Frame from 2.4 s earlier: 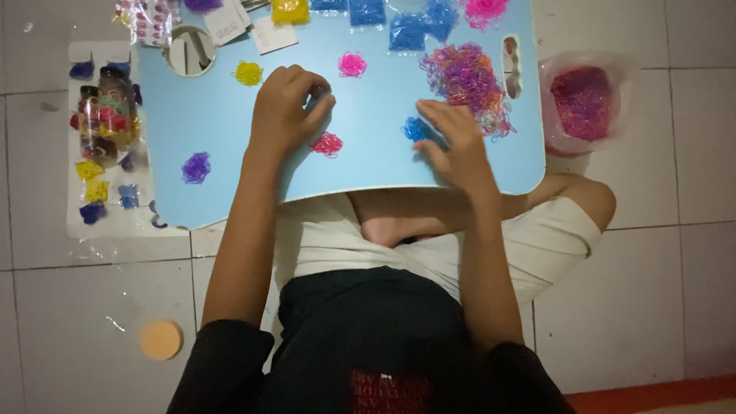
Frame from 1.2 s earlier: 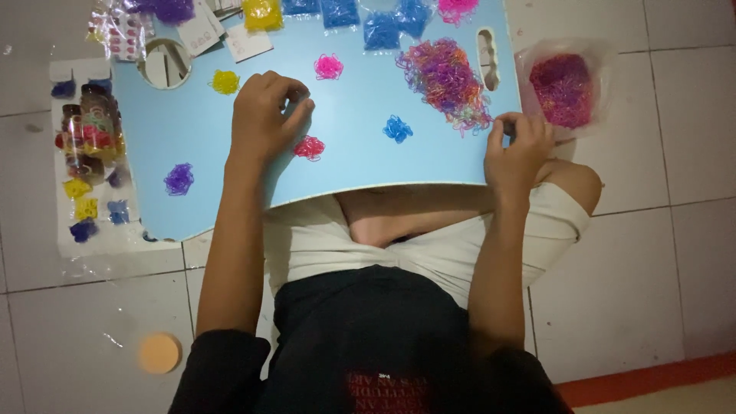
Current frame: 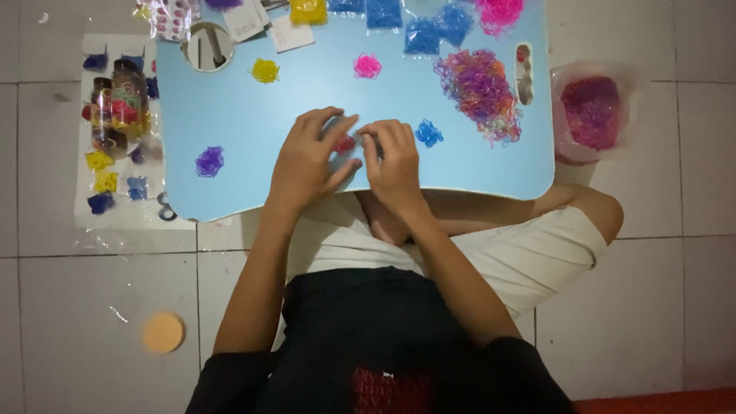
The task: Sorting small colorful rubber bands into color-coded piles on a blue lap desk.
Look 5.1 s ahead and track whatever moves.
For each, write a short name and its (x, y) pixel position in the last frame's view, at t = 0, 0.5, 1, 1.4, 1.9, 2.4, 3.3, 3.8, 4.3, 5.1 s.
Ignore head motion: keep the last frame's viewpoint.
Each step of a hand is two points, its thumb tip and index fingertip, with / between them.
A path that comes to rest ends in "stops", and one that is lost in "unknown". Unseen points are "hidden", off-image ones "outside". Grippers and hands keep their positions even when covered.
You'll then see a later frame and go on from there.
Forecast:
purple rubber band: hidden hidden hidden hidden hidden (515, 119) (482, 126) (356, 144) (269, 132) (197, 148)
left hand: (355, 161)/(357, 117) (353, 151)/(357, 138) (354, 150)/(354, 126) (355, 151)/(354, 126) (354, 153)/(353, 126) (353, 152)/(352, 127) (355, 154)/(355, 129) (356, 146)/(354, 140) (266, 133)/(267, 133) (194, 147)/(195, 149)
right hand: (365, 137)/(359, 135) (490, 147)/(491, 146) (517, 134)/(517, 131) (529, 115)/(527, 109) (524, 121)/(519, 118) (522, 125)/(518, 122) (485, 127)/(489, 121) (358, 150)/(359, 143) (358, 148)/(358, 135) (356, 147)/(358, 136)

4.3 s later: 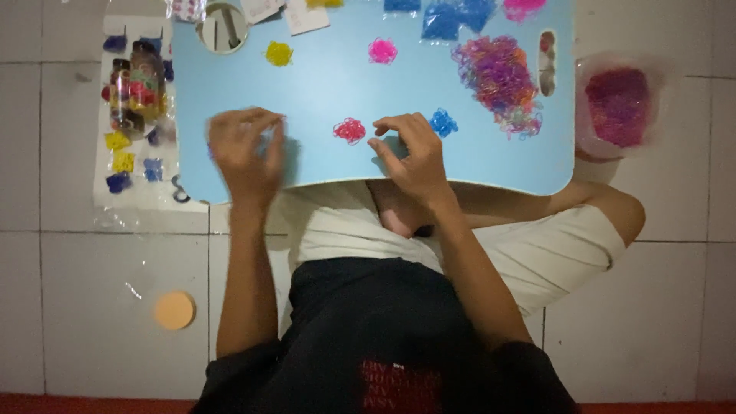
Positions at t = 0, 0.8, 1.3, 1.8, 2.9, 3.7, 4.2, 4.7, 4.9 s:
purple rubber band: (282, 118) (210, 132) hidden hidden hidden hidden hidden hidden hidden
left hand: (279, 120)/(279, 119) (207, 131)/(208, 133) (238, 131)/(230, 123) (334, 109)/(329, 103) (382, 62)/(371, 63) stops
right hand: (371, 138)/(372, 125) (369, 137)/(372, 126) (370, 136)/(370, 128) (373, 138)/(373, 130) (506, 124)/(518, 119) (532, 118)/(531, 115) (515, 124)/(521, 119) (509, 127)/(524, 116) (503, 127)/(520, 115)

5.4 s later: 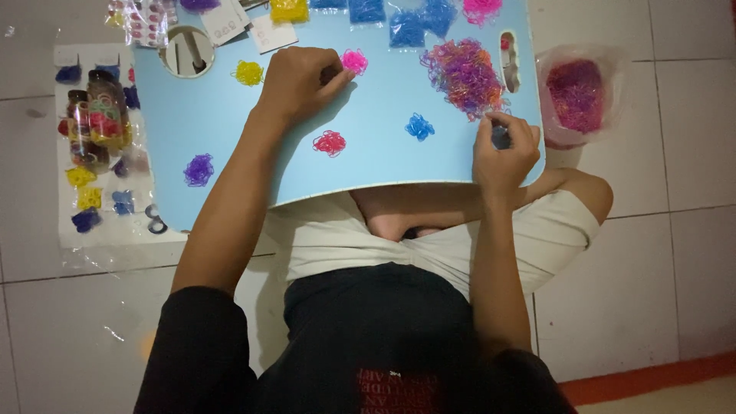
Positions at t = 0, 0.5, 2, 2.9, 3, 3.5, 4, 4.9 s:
yellow rubber band: hidden (482, 115) (392, 103) (233, 63) (234, 61) hidden hidden hidden
left hand: (349, 72)/(338, 73) (347, 73)/(338, 72) (380, 101)/(387, 105) (227, 65)/(228, 57) (227, 64)/(229, 59) (256, 74)/(241, 49) (310, 82)/(302, 73) (322, 92)/(314, 86)
right hand: (485, 122)/(487, 116) (482, 123)/(487, 113) (394, 110)/(387, 102) (330, 152)/(328, 143) (331, 153)/(328, 143) (331, 153)/(330, 143) (332, 153)/(330, 141) (474, 134)/(479, 134)

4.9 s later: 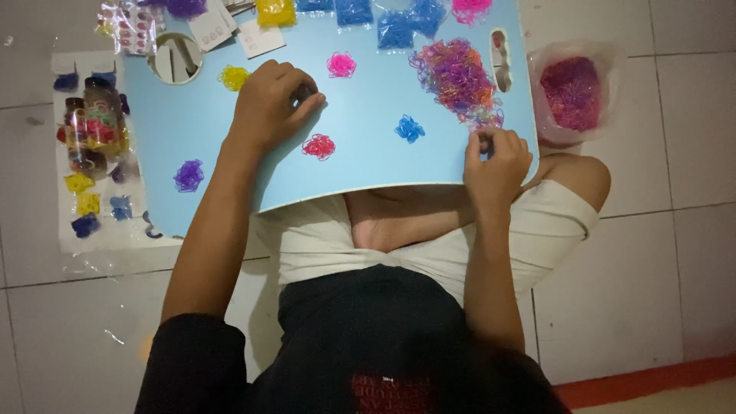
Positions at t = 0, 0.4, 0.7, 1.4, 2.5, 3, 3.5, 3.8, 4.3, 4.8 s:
pink rubber band: (474, 131) (445, 119) (356, 65) hidden hidden hidden hidden hidden hidden hidden
blue rubber band: hidden hidden hidden hidden hidden hidden hidden hidden (465, 122) (437, 113)
right hand: (475, 136)/(479, 136) (445, 127)/(447, 122) (364, 68)/(363, 66) (335, 71)/(331, 61) (497, 128)/(500, 121) (506, 138)/(505, 128) (492, 131)/(500, 128) (503, 131)/(505, 126) (470, 131)/(473, 119) (447, 125)/(437, 110)

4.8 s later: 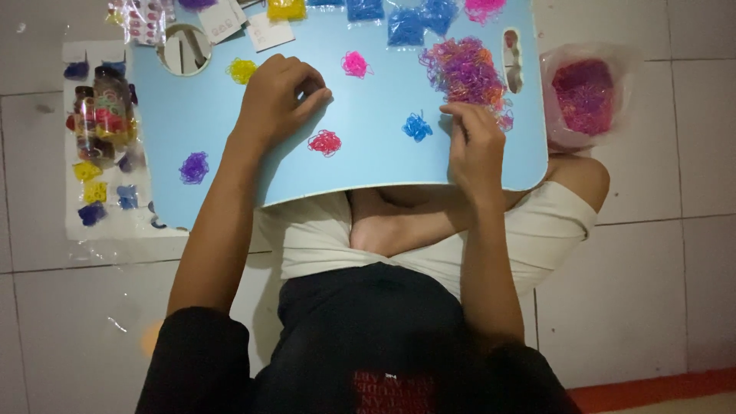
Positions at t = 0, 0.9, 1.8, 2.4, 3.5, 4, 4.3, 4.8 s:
blue rubber band: (444, 112) (416, 116) hidden hidden hidden hidden hidden hidden
red rubber band: hidden hidden hidden (475, 113) (357, 126) hidden hidden hidden
left hand: (326, 95)/(318, 87) (332, 106)/(321, 89) (335, 115)/(322, 95) (336, 112)/(322, 92) (349, 157)/(341, 120) (336, 143)/(334, 139) stops
right hand: (454, 124)/(444, 108) (415, 124)/(416, 113) (476, 120)/(479, 115) (474, 116)/(473, 113) (363, 126)/(356, 129) (355, 132)/(351, 132) (430, 122)/(426, 123) (477, 124)/(482, 119)

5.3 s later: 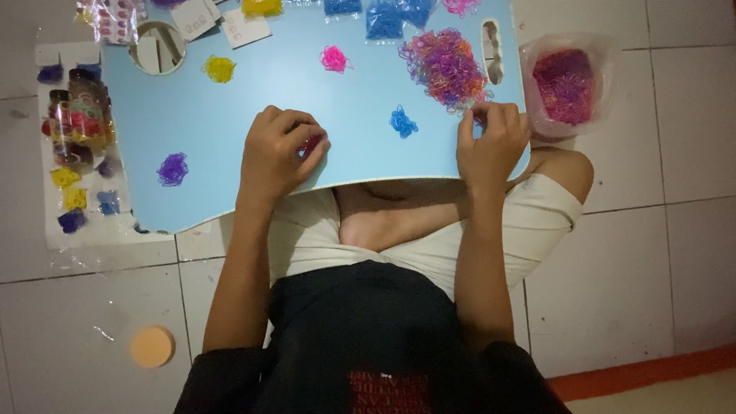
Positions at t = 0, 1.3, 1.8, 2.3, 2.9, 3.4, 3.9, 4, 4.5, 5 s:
purple rubber band: hidden (442, 125) (323, 132) (203, 134) (158, 149) hidden hidden hidden hidden hidden
left hand: (324, 139)/(319, 135) (332, 148)/(321, 110) (323, 140)/(320, 128) (197, 131)/(201, 135) (148, 145)/(160, 146) (127, 156)/(147, 136) (191, 149)/(179, 149) (186, 148)/(177, 152) (259, 134)/(269, 130) (259, 121)/(268, 116)
right hand: (468, 114)/(472, 111) (440, 119)/(439, 126) (326, 133)/(325, 116) (321, 137)/(321, 120) (316, 139)/(315, 125) (315, 138)/(316, 128) (316, 140)/(317, 129) (318, 140)/(318, 127) (321, 141)/(321, 131) (450, 123)/(457, 115)

